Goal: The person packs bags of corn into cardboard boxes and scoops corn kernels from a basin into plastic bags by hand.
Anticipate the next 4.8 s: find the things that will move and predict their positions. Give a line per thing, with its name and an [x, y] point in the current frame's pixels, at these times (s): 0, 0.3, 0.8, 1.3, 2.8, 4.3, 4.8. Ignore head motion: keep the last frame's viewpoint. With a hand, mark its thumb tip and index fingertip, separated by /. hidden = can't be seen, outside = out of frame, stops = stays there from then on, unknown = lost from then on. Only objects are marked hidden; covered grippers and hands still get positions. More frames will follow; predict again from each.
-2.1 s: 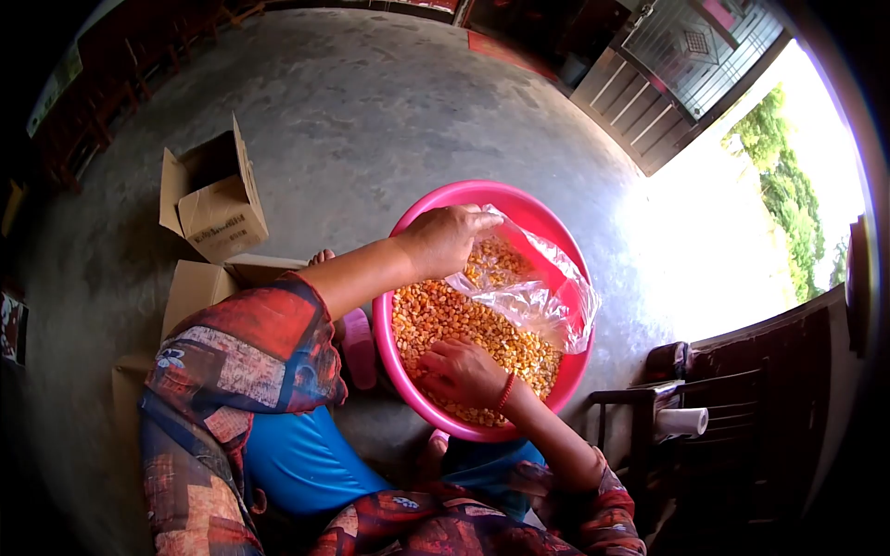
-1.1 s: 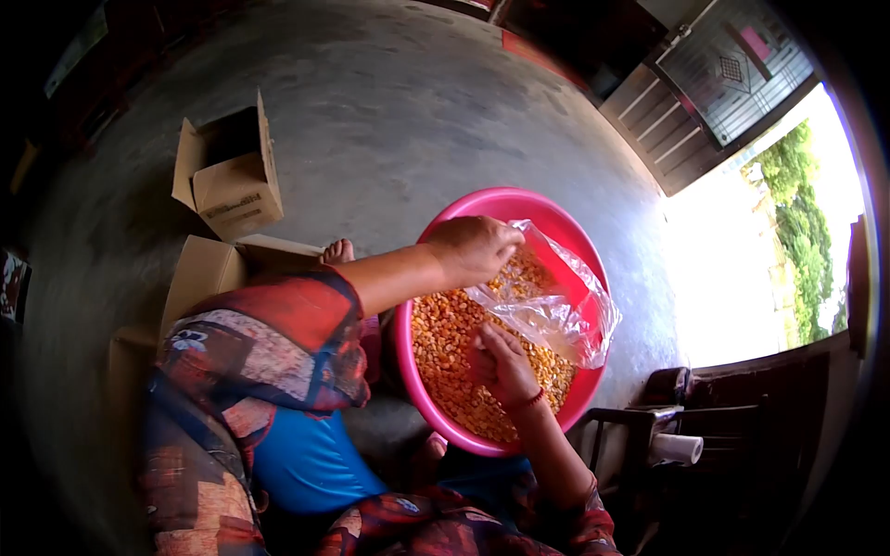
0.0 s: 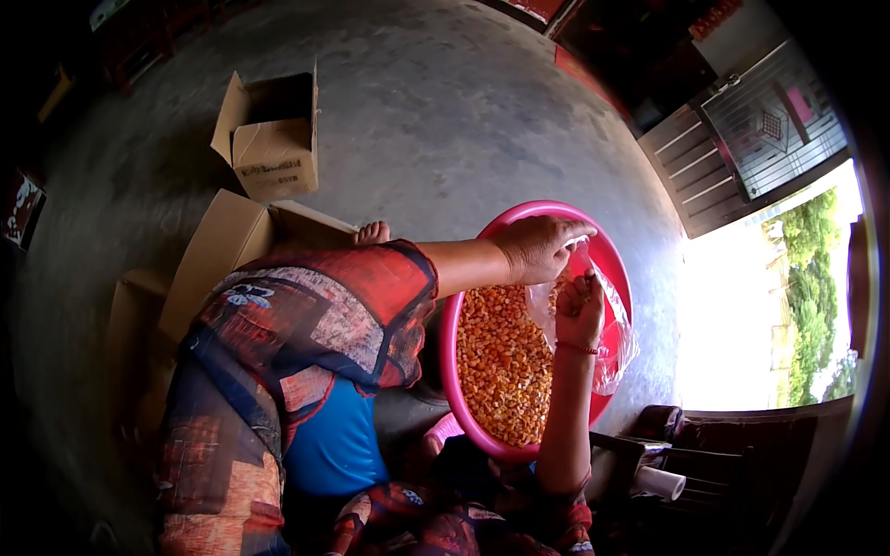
clear plastic bag of corn: [573, 309] [575, 309] [588, 308] [587, 316] [592, 309] [585, 317] [589, 318]
left hand: [564, 249]/[587, 235] [549, 257]/[570, 256] [540, 261]/[566, 246] [563, 265]/[577, 250] [539, 270]/[582, 237] [563, 253]/[563, 244] [575, 241]/[555, 242]
right hand: [596, 273]/[588, 272] [605, 280]/[598, 276] [564, 301]/[553, 299] [462, 373]/[463, 363] [580, 260]/[568, 260] [515, 326]/[502, 327] [548, 334]/[534, 349]

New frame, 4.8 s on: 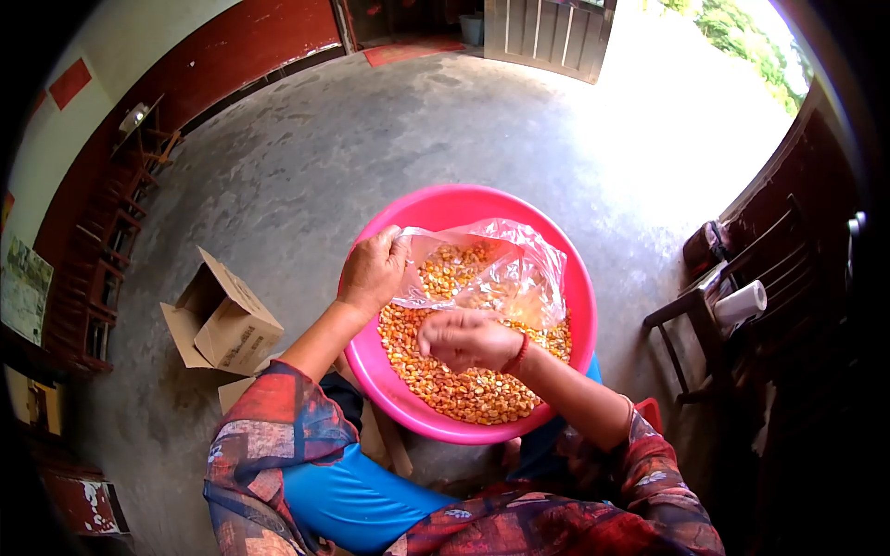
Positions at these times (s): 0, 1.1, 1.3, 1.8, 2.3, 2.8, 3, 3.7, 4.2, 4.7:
clear plastic bag of corn: [484, 271] [477, 267] [479, 267] [480, 268] [486, 261] [469, 264] [478, 263] [481, 267] [478, 260] [467, 263]
left hand: [406, 233]/[399, 247] [410, 235]/[408, 264] [414, 239]/[411, 266] [409, 237]/[411, 261] [411, 241]/[413, 260] stops
right hand: [429, 330]/[428, 350] [426, 357]/[424, 347] [422, 377]/[430, 368] [425, 327]/[420, 340] [439, 251]/[432, 264] [464, 237]/[466, 256] [427, 330]/[433, 336] [419, 349]/[415, 357] [443, 271]/[438, 290] [483, 230]/[480, 234]

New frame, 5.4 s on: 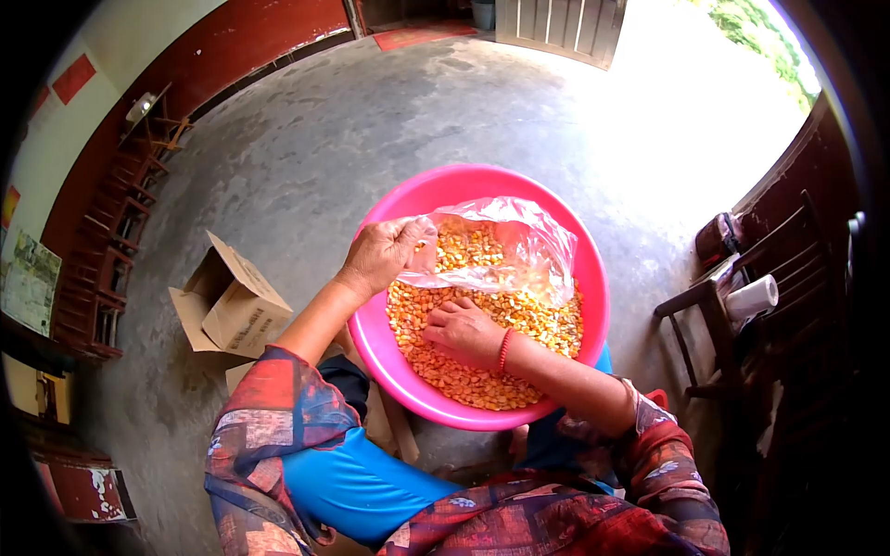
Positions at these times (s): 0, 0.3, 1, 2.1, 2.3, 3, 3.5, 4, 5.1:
clear plastic bag of corn: [489, 247] [490, 249] [498, 247] [456, 250] [459, 253] [465, 259] stops
left hand: [424, 222]/[429, 232] [424, 221]/[429, 233] [428, 234]/[427, 235] [423, 239]/[416, 252] [425, 240]/[417, 248] [420, 228]/[412, 240] [423, 234]/[416, 244] stops
right hand: [437, 342]/[436, 336] [431, 363]/[441, 355] [428, 324]/[423, 332] [455, 216]/[445, 213] [454, 224]/[442, 220] [466, 352]/[466, 348] [474, 313]/[468, 320] [472, 280]/[463, 296] [446, 354]/[437, 348]

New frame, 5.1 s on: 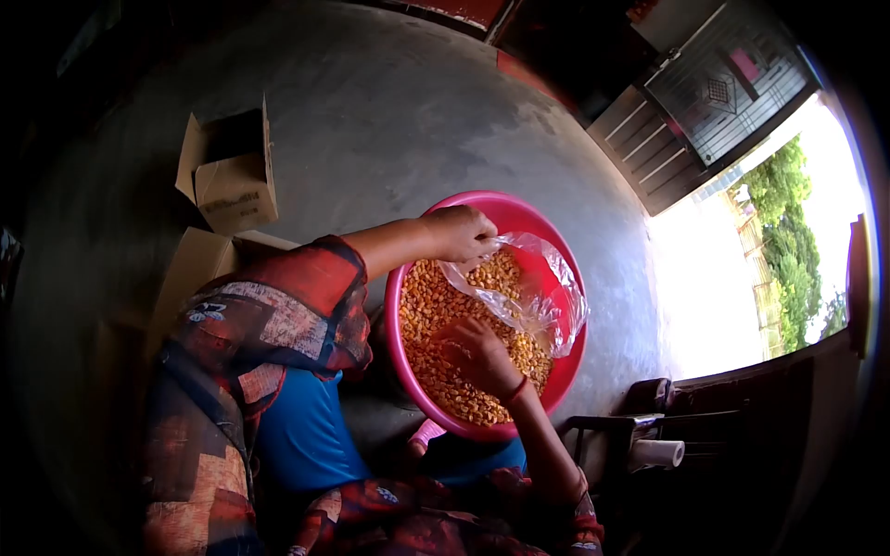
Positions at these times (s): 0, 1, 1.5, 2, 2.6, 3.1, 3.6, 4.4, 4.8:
clear plastic bag of corn: [517, 286] [510, 275] [508, 281] [525, 292] [530, 294] [540, 303] [524, 285] [514, 293] [514, 303]
left hand: [495, 249]/[478, 250] [488, 239]/[478, 246] [488, 239]/[480, 246] [497, 242]/[482, 253] [485, 251]/[473, 268] [492, 281]/[500, 284] [496, 301]/[509, 278] [493, 312]/[489, 278] [472, 310]/[466, 277]
right hand: [449, 347]/[443, 338] [524, 257]/[519, 254] [517, 239]/[511, 244] [444, 372]/[448, 370] [485, 343]/[476, 351] [530, 321]/[518, 329] [557, 249]/[547, 255] [549, 300]/[539, 303] [463, 359]/[456, 333]

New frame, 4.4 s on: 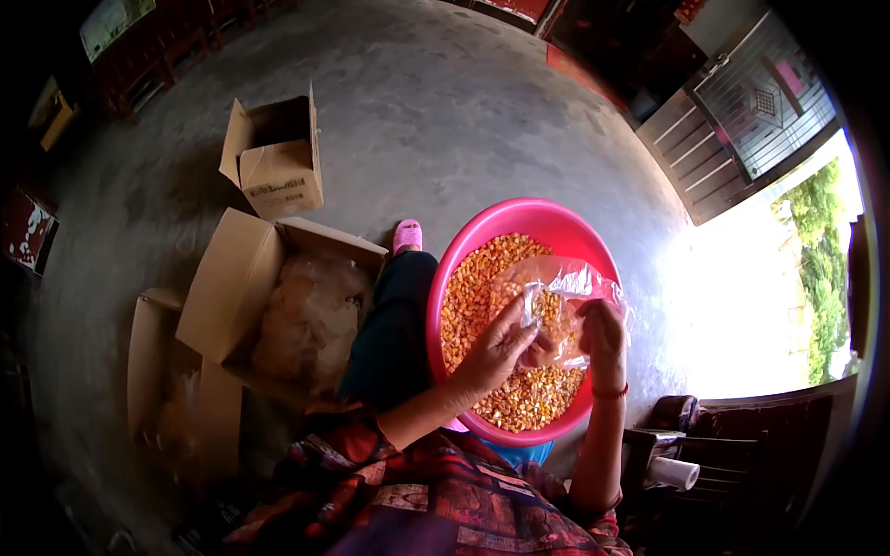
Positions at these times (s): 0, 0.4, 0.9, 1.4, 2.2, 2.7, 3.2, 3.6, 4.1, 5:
clear plastic bag of corn: [556, 309] [555, 321] [554, 320] [591, 286] [580, 320] [566, 314] [575, 316] [575, 311] [579, 315] [577, 321]
left hand: [534, 328]/[534, 291] [514, 324]/[511, 289] [516, 306]/[519, 273] [557, 259]/[564, 225] [541, 314]/[547, 282] [541, 331]/[545, 297] [529, 312]/[534, 283] [532, 318]/[536, 282] [528, 311]/[532, 276] [525, 312]/[531, 282]
right hand: [590, 317]/[580, 319] [499, 368]/[495, 342] [590, 341]/[614, 316] [667, 259]/[660, 242] [503, 389]/[497, 371] [520, 362]/[514, 348] [552, 369]/[542, 387] [579, 280]/[572, 272] [556, 367]/[547, 369] [545, 355]/[535, 366]

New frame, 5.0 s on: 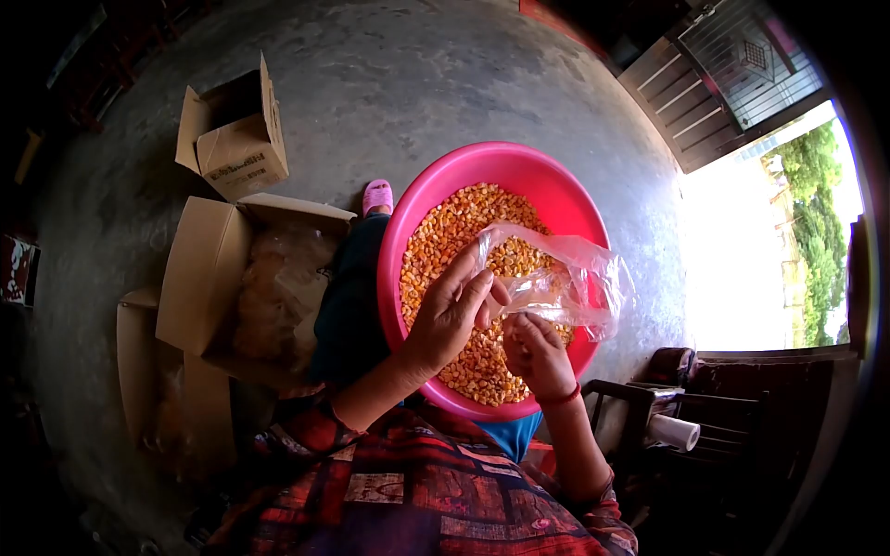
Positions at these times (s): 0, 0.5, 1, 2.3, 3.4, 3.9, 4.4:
left hand: [486, 274]/[493, 237] [491, 279]/[496, 238] [498, 281]/[502, 244] [470, 262]/[485, 235] [509, 284]/[513, 252] [505, 280]/[509, 248] [505, 283]/[505, 247]
right hand: [519, 320]/[509, 332] [537, 236]/[522, 237] [494, 347]/[492, 344] [541, 237]/[531, 253] [484, 361]/[484, 355] [480, 364]/[481, 360] [482, 366]/[487, 364]

